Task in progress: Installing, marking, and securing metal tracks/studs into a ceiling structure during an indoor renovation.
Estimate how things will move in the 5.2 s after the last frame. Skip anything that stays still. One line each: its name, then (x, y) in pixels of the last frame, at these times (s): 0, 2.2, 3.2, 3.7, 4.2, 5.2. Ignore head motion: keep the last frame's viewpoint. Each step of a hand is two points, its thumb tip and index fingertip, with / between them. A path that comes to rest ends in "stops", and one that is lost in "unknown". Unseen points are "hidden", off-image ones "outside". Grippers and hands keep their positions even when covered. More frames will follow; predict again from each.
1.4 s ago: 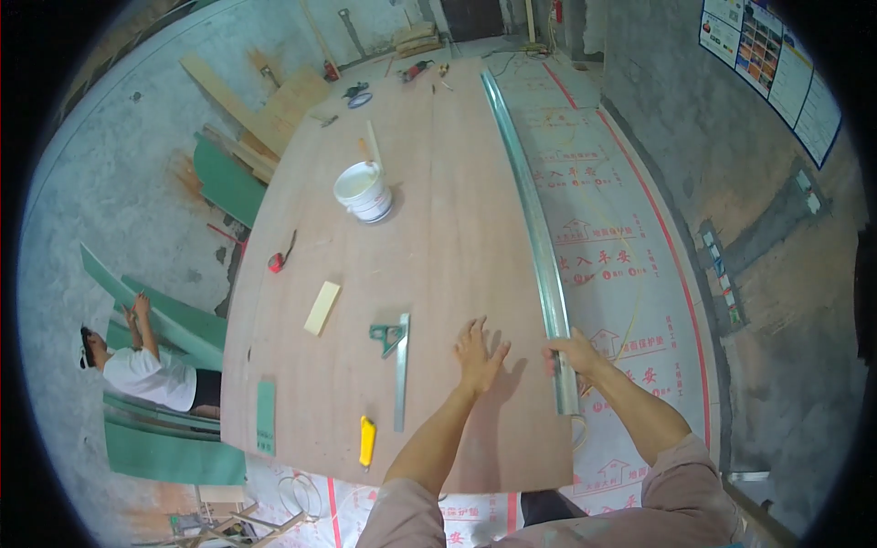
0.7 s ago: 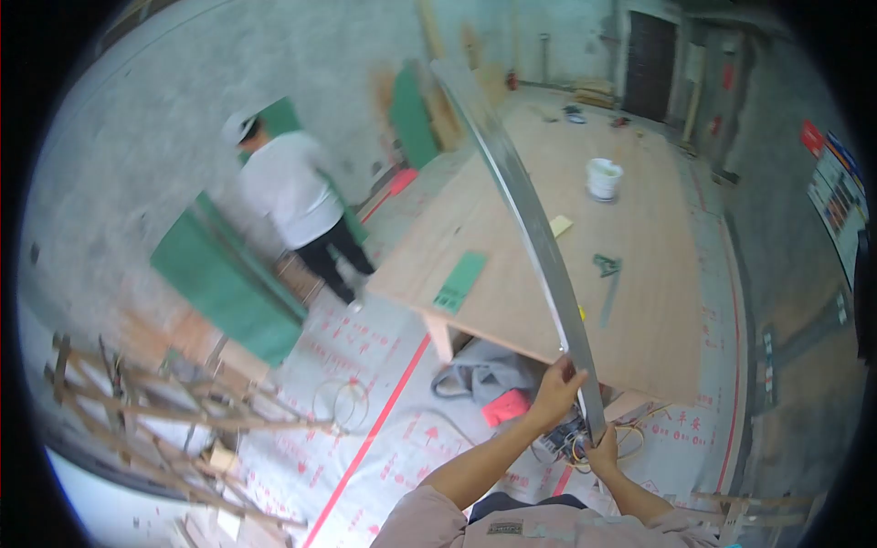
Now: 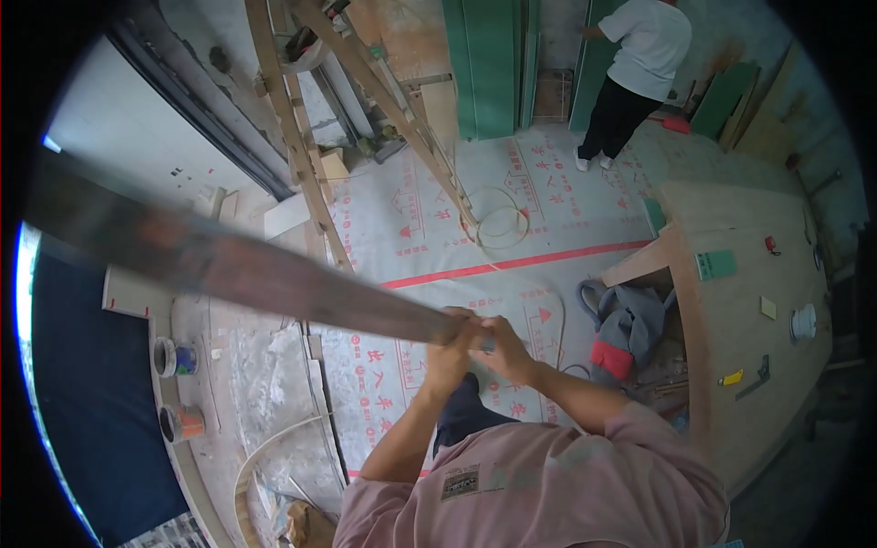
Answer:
long silver metal track: (254, 271) hidden outside outside outside outside
pale yellow air hose: (496, 219) (435, 160) (481, 146) (493, 215) stops
right hand: (476, 353)/(486, 324) (456, 81)/(459, 82) (470, 90)/(476, 93) (481, 120)/(488, 110) (531, 347)/(536, 356) outside

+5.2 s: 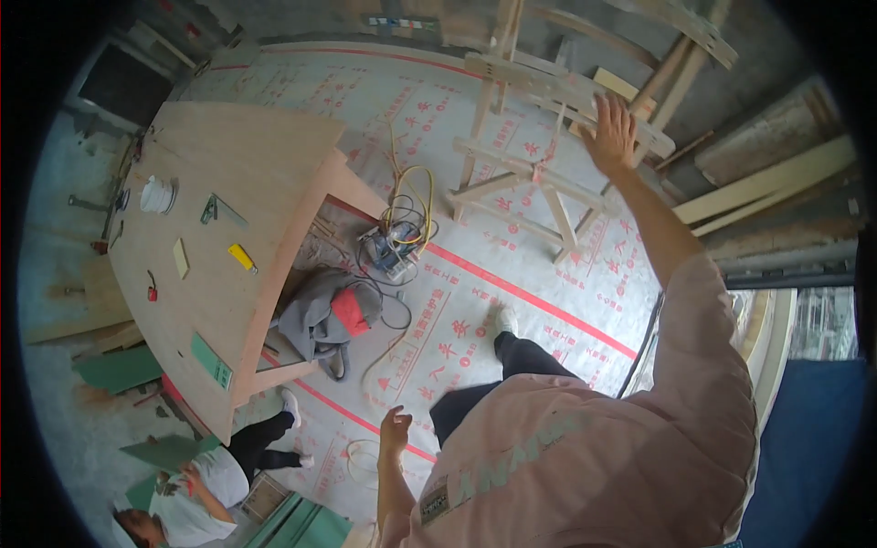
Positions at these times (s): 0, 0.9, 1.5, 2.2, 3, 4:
left hand: (409, 418)/(402, 408) (359, 160)/(358, 154) (333, 100)/(332, 104) (301, 59)/(304, 62) (267, 66)/(268, 67) (272, 56)/(275, 55)
right hand: (584, 130)/(599, 99) (564, 89)/(574, 63) (488, 84)/(488, 82) (380, 25)/(383, 31) (292, 37)/(296, 37) (171, 134)/(168, 141)

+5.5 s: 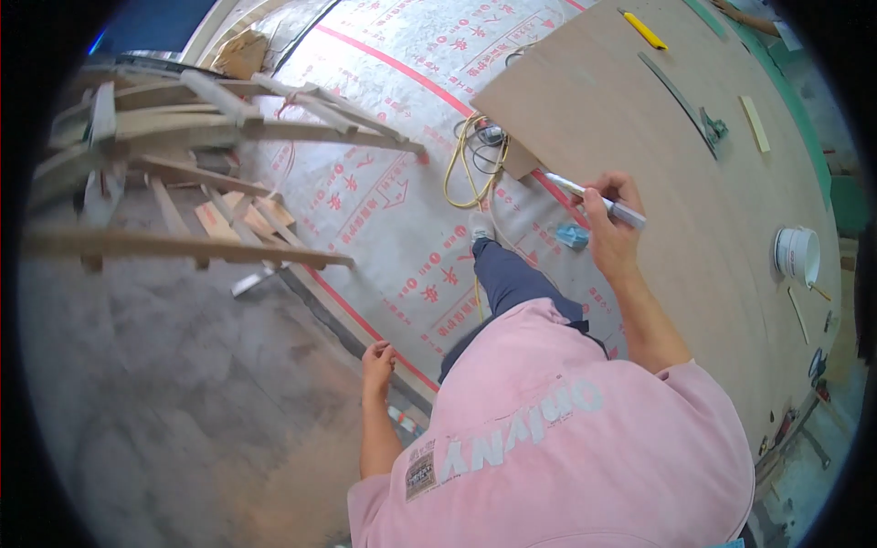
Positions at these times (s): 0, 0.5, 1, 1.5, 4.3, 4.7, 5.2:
silver and white marker pen: (596, 200) (533, 13) outside outside hidden hidden hidden
left hand: (391, 346)/(389, 343) (350, 100)/(353, 101) (347, 42)/(348, 47) outside unknown
right hand: (590, 190)/(591, 192) (533, 67)/(531, 69) outside outside unknown

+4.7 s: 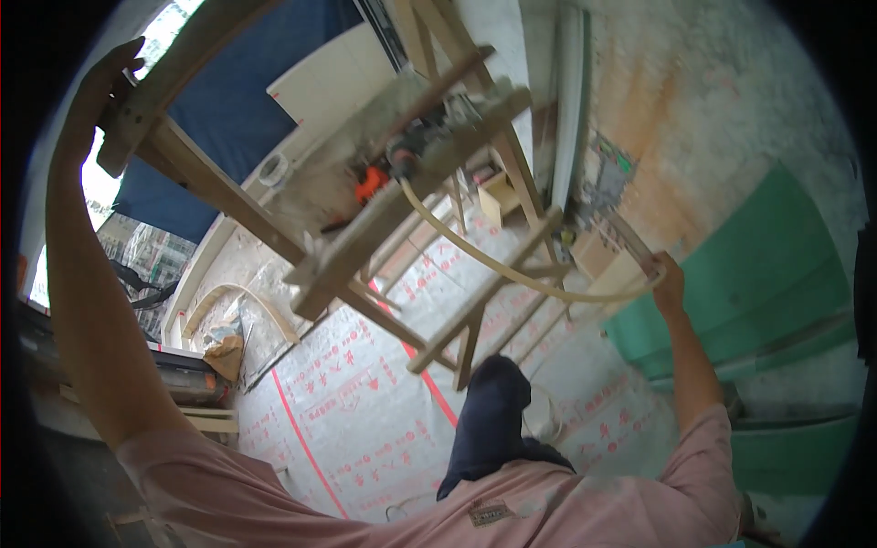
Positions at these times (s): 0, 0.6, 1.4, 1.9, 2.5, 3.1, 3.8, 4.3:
long silver metal track: (74, 369) (74, 369) (415, 44) (411, 26) (458, 120) (470, 165) hidden hidden
pale yellow air hose: (603, 297) (463, 268) (463, 268) hidden hidden hidden hidden hidden
silver and white marker pen: (658, 267) (730, 249) outside outside outside outside hidden hidden
left hand: (122, 57)/(136, 42) (148, 72)/(153, 52) (205, 71)/(202, 70) (220, 70)/(215, 64) (206, 101)/(213, 89) (211, 124)/(225, 104) unknown
right hand: (647, 264)/(651, 263) (716, 253)/(719, 248) outside outside outside outside outside unknown

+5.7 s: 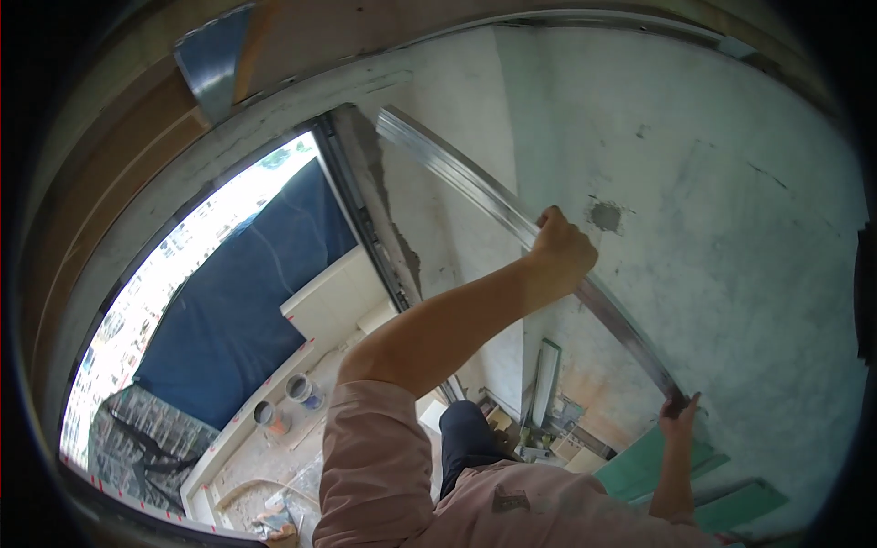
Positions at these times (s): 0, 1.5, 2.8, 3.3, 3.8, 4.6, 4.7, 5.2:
long silver metal track: (562, 263) (662, 274) (598, 53) (621, 6) (712, 16) (750, 28) (752, 25) (729, 16)
left hand: (568, 267)/(571, 267) (639, 292)/(624, 252) (420, 57)/(398, 50) (398, 40)/(379, 41) (469, 26)/outside (501, 13)/outside (500, 13)/outside (494, 11)/outside
right hand: (700, 388)/(682, 382) (830, 339)/(825, 324) unknown

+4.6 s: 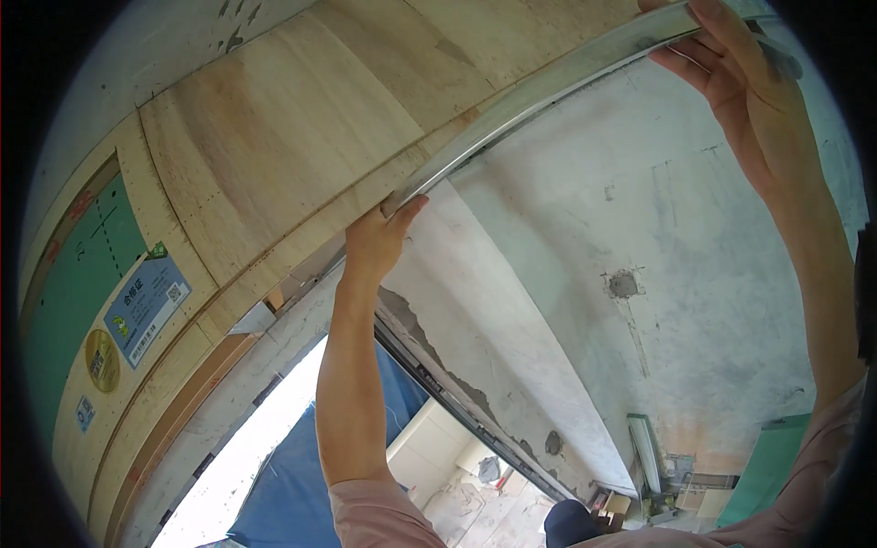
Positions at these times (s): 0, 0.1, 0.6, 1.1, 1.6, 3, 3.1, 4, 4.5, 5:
long silver metal track: (575, 68) (574, 65) (556, 75) (498, 72) (646, 33) (627, 43) (626, 42) (650, 33) stops
silver and white marker pen: (776, 55) (783, 55) (782, 161) (765, 227) (614, 190) (343, 120) (345, 119) (390, 87) (368, 101) (354, 115)
left hand: (425, 199)/(404, 185) (424, 199)/(403, 186) (422, 195)/(402, 180) (420, 196)/(398, 182) (430, 198)/(413, 177) (444, 185)/(416, 165) (443, 187)/(413, 159) stops
right hand: outside outside outside/(694, 9) (730, 203)/(713, 173) (470, 245)/(484, 218) (353, 156)/(388, 135) (351, 157)/(388, 135) (392, 122)/(420, 100) (385, 132)/(408, 113) (365, 150)/(393, 128)

